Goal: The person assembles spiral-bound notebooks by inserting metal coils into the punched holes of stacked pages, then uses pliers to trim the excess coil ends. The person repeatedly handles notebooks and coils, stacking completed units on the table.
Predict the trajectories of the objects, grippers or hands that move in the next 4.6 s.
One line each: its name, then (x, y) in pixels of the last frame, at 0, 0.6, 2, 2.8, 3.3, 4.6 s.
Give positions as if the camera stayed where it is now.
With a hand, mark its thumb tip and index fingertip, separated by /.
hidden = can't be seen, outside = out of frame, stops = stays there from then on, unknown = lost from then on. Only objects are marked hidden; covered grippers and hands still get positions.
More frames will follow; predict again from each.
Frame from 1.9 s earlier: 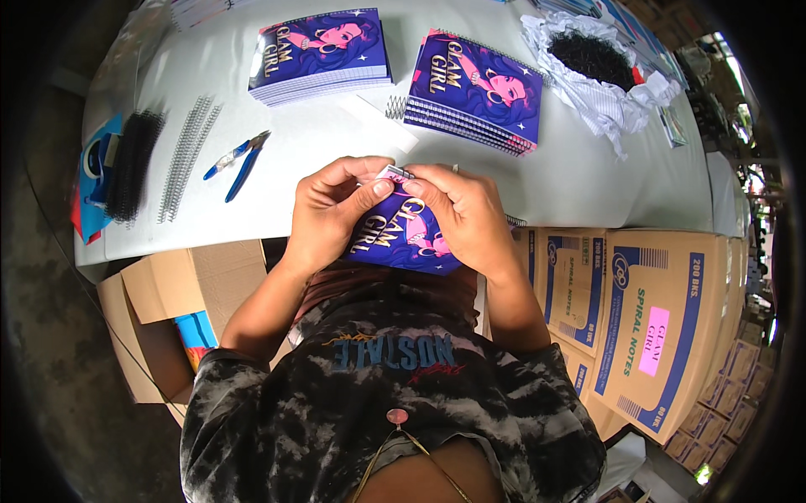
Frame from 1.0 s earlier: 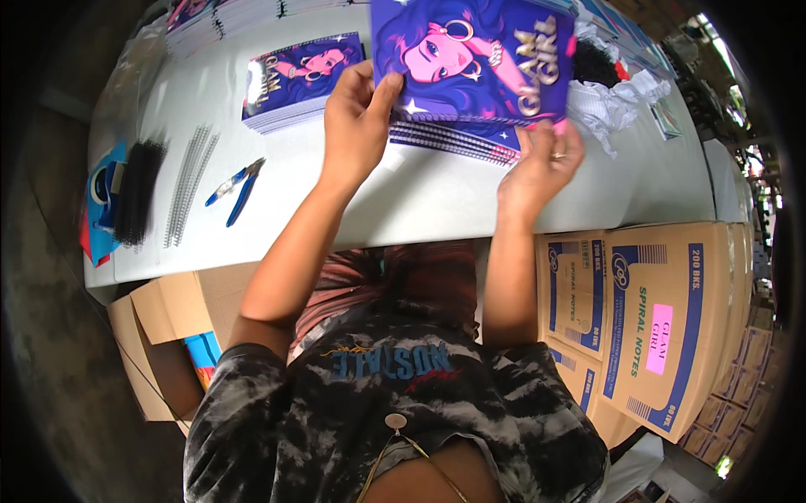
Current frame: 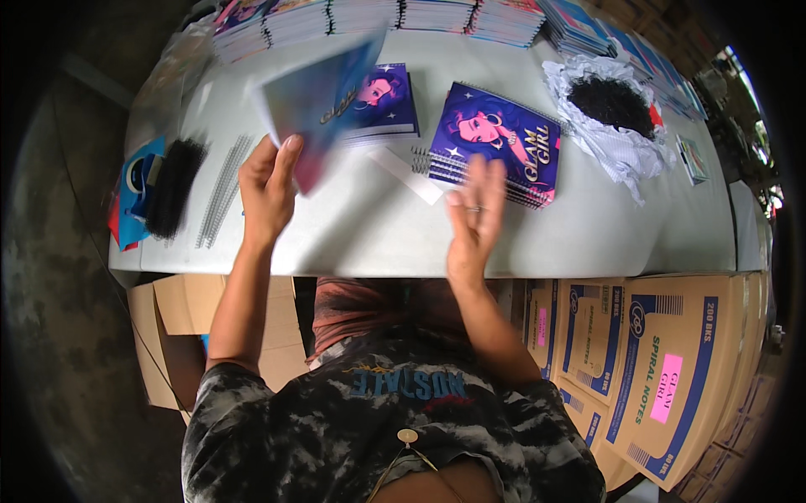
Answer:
purple Glam Girl notebook: (321, 103) (395, 196) (378, 229) (377, 247) (371, 239) (400, 202)
metal spiral coil: hidden (236, 149) (281, 175) (289, 188) (307, 201) (405, 173)
left hand: (294, 137)/(309, 135) (233, 160)/(241, 153) (345, 220)/(264, 150) (361, 254)/(346, 204) (384, 314)/(378, 245) (430, 293)/(411, 215)
right hand: (459, 195)/(491, 163) (441, 200)/(441, 177) (427, 239)/(411, 218) (406, 256)/(394, 236) (399, 247)/(383, 224) (378, 302)/(409, 208)

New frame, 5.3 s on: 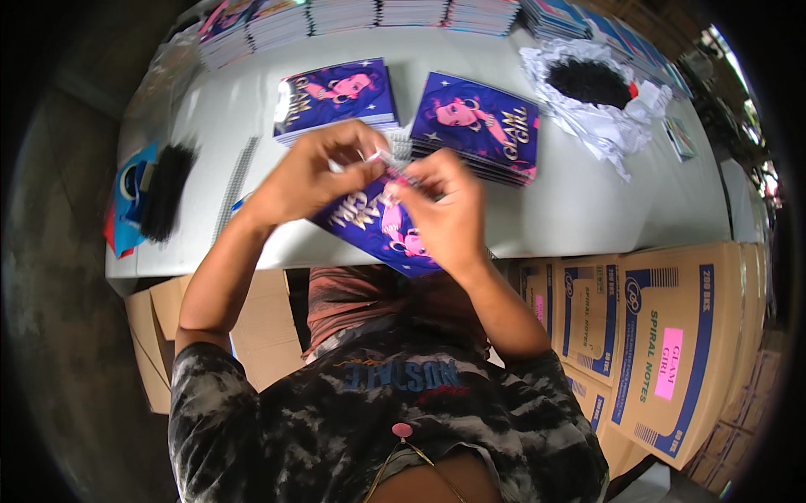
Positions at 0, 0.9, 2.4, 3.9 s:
purple Glam Girl notebook: (384, 220) (476, 106) (469, 105) (469, 105)
purple Glam Girl notebook: (334, 94) (334, 94) (394, 177) (405, 179)
metal spiral coil: (435, 201) (489, 76) (481, 73) (481, 73)
metal spiral coil: hidden hidden (249, 151) (280, 150)
left hand: (381, 175)/(385, 154) (382, 100)/(374, 73) (250, 169)/(255, 125) (300, 146)/(293, 136)
right hand: (401, 180)/(420, 161) (524, 149)/(542, 140) (417, 183)/(427, 163) (433, 184)/(429, 169)

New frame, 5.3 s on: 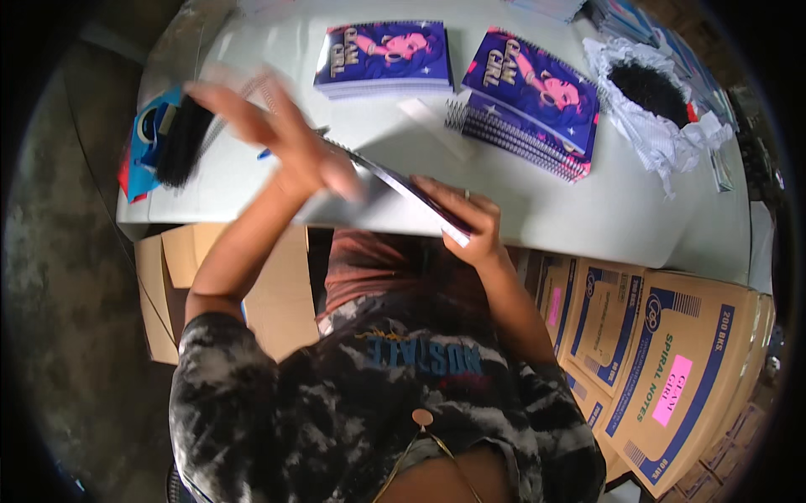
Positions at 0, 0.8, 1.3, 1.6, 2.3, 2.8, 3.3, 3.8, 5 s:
purple Glam Girl notebook: (403, 191) (399, 170) (383, 164) (382, 161) (412, 211) (466, 151) (540, 94) (543, 98) (532, 92)
purple Glam Girl notebook: (384, 53) (384, 53) (384, 53) (384, 53) (384, 53) (384, 53) (384, 53) (384, 53) (437, 134)
metal spiral coil: (334, 145) (326, 115) (326, 122) (351, 129) (459, 176) (503, 138) (527, 118) (528, 125) (517, 129)
left hand: (394, 255)/(378, 174) (410, 252)/(402, 157) (441, 233)/(425, 106) (446, 248)/(415, 131) (392, 146)/(401, 136) (416, 98)/(403, 57) (486, 72)/(467, 58) (472, 72)/(464, 73) (286, 102)/(277, 84)
right hand: (432, 205)/(426, 177) (421, 188)/(412, 157) (406, 191)/(406, 158) (407, 197)/(410, 151) (419, 154)/(422, 142) (541, 127)/(556, 115) (586, 137)/(599, 131) (586, 135)/(599, 133) (488, 137)/(488, 111)

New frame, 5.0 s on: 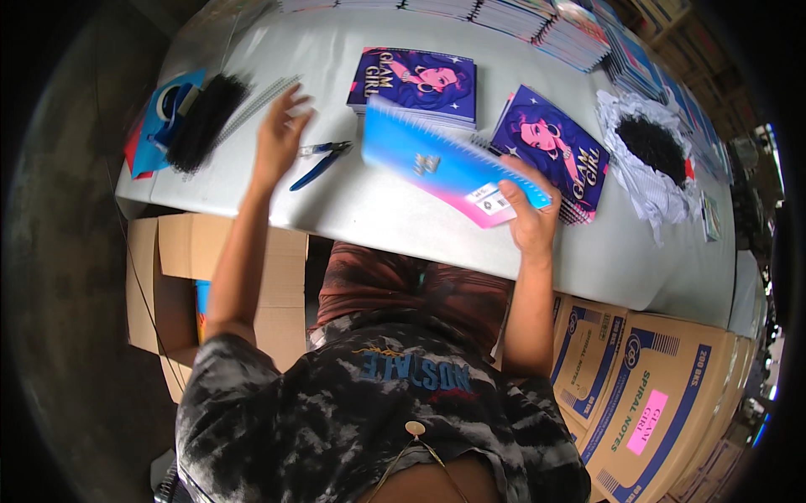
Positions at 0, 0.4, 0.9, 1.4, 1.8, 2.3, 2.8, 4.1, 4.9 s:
purple Glam Girl notebook: (451, 170) (450, 173) (452, 168) (453, 172) (436, 188) (410, 204) (434, 194) (426, 202) (415, 221)
metal spiral coil: hidden (261, 114) (357, 114) (346, 112) (349, 113) (322, 127) (309, 134) (328, 132) (309, 148)
left hand: (312, 115)/(306, 95) (257, 104)/(250, 104) (360, 115)/(358, 134) (374, 115)/(376, 100) (396, 214)/(391, 142) (362, 123)/(331, 67) (343, 110)/(337, 135) (361, 153)/(366, 117) (370, 245)/(347, 169)
right hand: (505, 181)/(506, 157) (495, 202)/(499, 176) (491, 189)/(495, 168) (491, 193)/(491, 175) (480, 213)/(475, 188) (459, 226)/(454, 203) (478, 207)/(477, 186) (470, 222)/(464, 198) (433, 236)/(434, 213)

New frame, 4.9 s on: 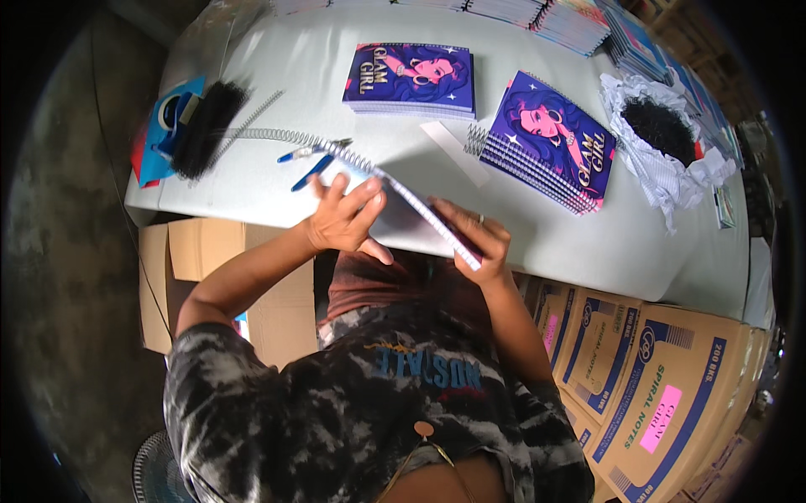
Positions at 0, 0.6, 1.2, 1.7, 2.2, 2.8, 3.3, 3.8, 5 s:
purple Glam Girl notebook: (422, 211) (426, 207) (418, 188) (411, 202) (414, 200) (426, 233) (433, 219) (558, 160) (565, 125)
metal spiral coil: (306, 141) (354, 126) (343, 128) (320, 133) (374, 144) (433, 149) (486, 185) (613, 165) (587, 98)
left hand: (373, 236)/(345, 160) (401, 252)/(387, 162) (407, 255)/(393, 169) (423, 262)/(398, 159) (435, 278)/(412, 178) (378, 174)/(388, 146) (420, 152)/(430, 147) (529, 138)/(524, 127) (489, 98)/(487, 123)
right hand: (438, 226)/(437, 202) (445, 211)/(437, 187) (443, 214)/(433, 183) (420, 215)/(415, 182) (408, 218)/(413, 174) (379, 224)/(395, 124) (445, 164)/(449, 158) (620, 188)/(633, 172) (602, 176)/(607, 168)

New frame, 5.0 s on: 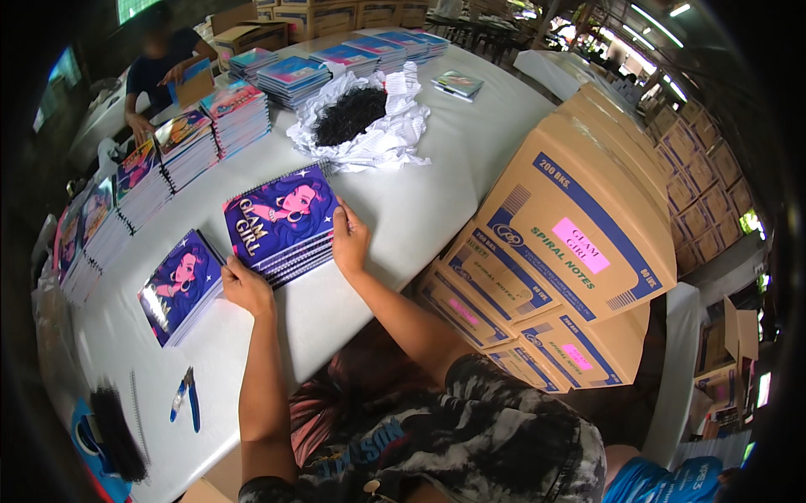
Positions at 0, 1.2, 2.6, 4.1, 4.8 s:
purple Glam Girl notebook: (282, 214) (266, 227) stops
purple Glam Girl notebook: (180, 284) (256, 332) (251, 326) (274, 368) (248, 353)
metal spiral coil: (275, 180) (252, 197) stops
metal spiral coil: (139, 415) (139, 415) (159, 370) (175, 386) (183, 362)
left hand: (229, 256)/(245, 271) (215, 382)/(182, 359) (170, 352)/(163, 335) (262, 400)/(191, 381) (292, 403)/(223, 362)
right hand: (338, 209)/(338, 198) (266, 323)/(254, 311) (266, 322)/(252, 313) (276, 370)/(256, 361) (267, 352)/(242, 343)

